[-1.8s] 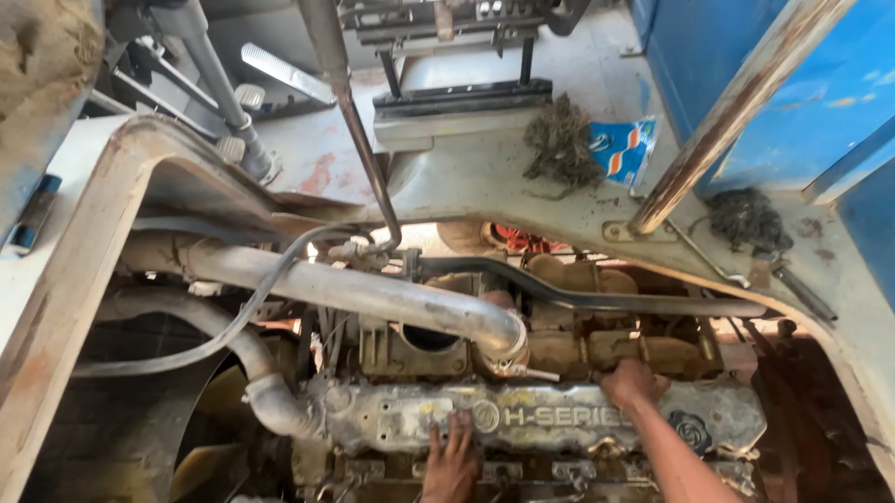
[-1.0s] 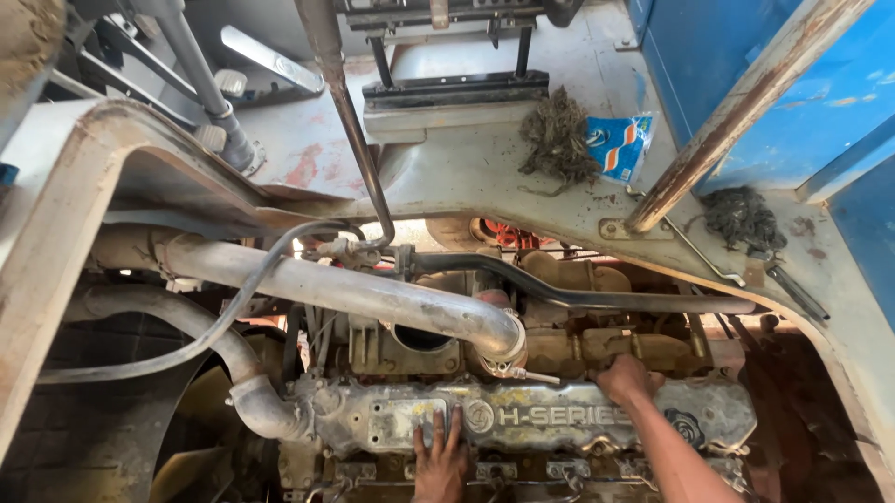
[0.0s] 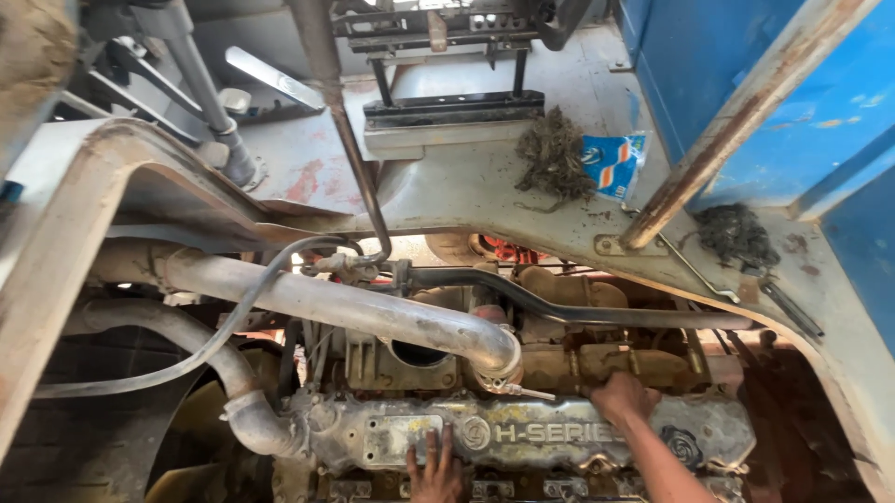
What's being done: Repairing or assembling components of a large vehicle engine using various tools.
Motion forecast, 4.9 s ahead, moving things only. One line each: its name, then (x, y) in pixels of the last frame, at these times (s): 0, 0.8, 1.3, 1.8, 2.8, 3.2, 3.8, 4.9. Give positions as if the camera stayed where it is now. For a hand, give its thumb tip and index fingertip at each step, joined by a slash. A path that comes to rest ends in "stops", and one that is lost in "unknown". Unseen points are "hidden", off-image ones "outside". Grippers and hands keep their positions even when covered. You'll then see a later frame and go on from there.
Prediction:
right hand: (580, 390)/(605, 403) (585, 389)/(606, 391) (596, 393)/(604, 401) (577, 386)/(603, 396) (581, 380)/(600, 395) (580, 386)/(601, 385) (597, 378)/(606, 366) (712, 379)/(738, 382)

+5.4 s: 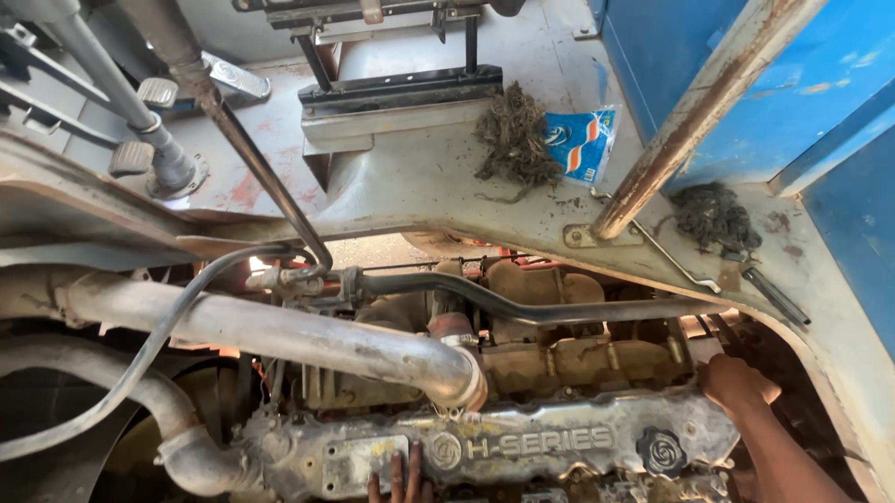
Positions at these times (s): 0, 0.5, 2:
left hand: (430, 477)/(418, 487) (430, 475)/(424, 476) outside

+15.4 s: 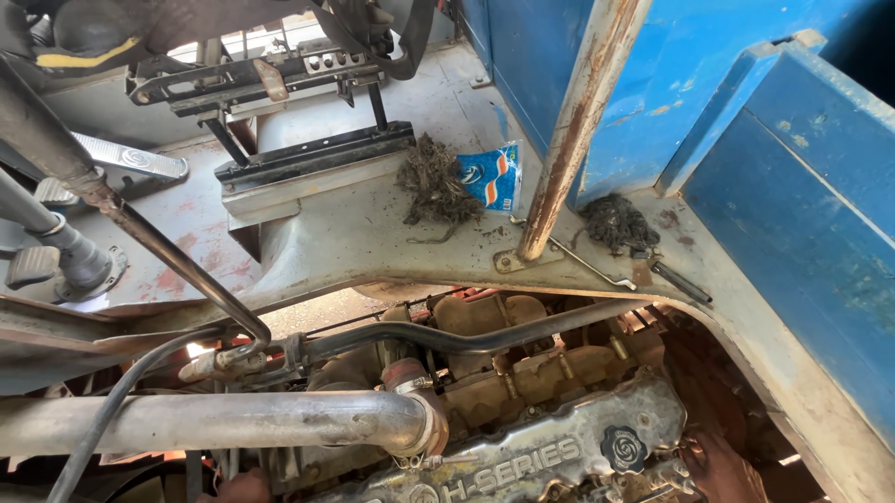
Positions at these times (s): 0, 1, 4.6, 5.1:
right hand: (683, 453)/(687, 432) (685, 458)/(690, 438) outside outside

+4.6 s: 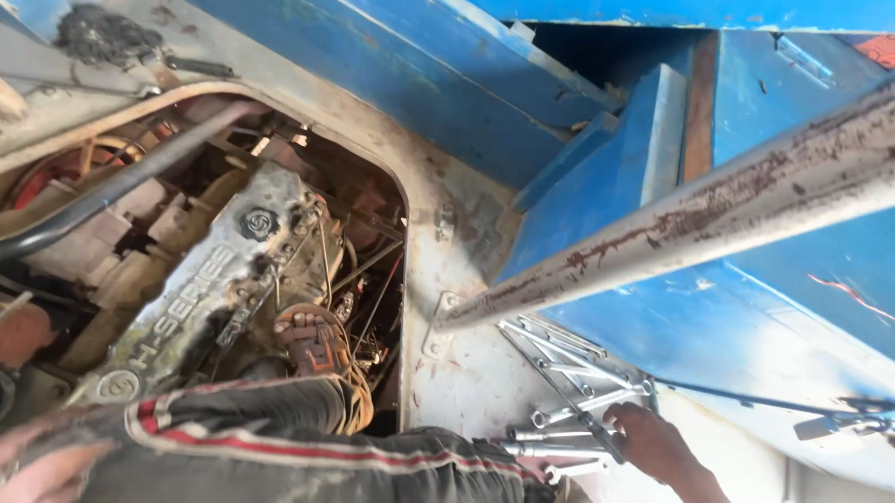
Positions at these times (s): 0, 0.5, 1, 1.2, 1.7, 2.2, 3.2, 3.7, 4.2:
chrome socket wrench with extension bar: (557, 450) (575, 456) (575, 423) (572, 394) (559, 359) (556, 358) (562, 359) hidden hidden
right hand: (621, 436)/(611, 423) (588, 463)/(575, 444) (600, 455)/(600, 431) (591, 423)/(589, 394) (576, 362)/(571, 342) (565, 362)/(564, 343) (573, 363)/(572, 344) unknown

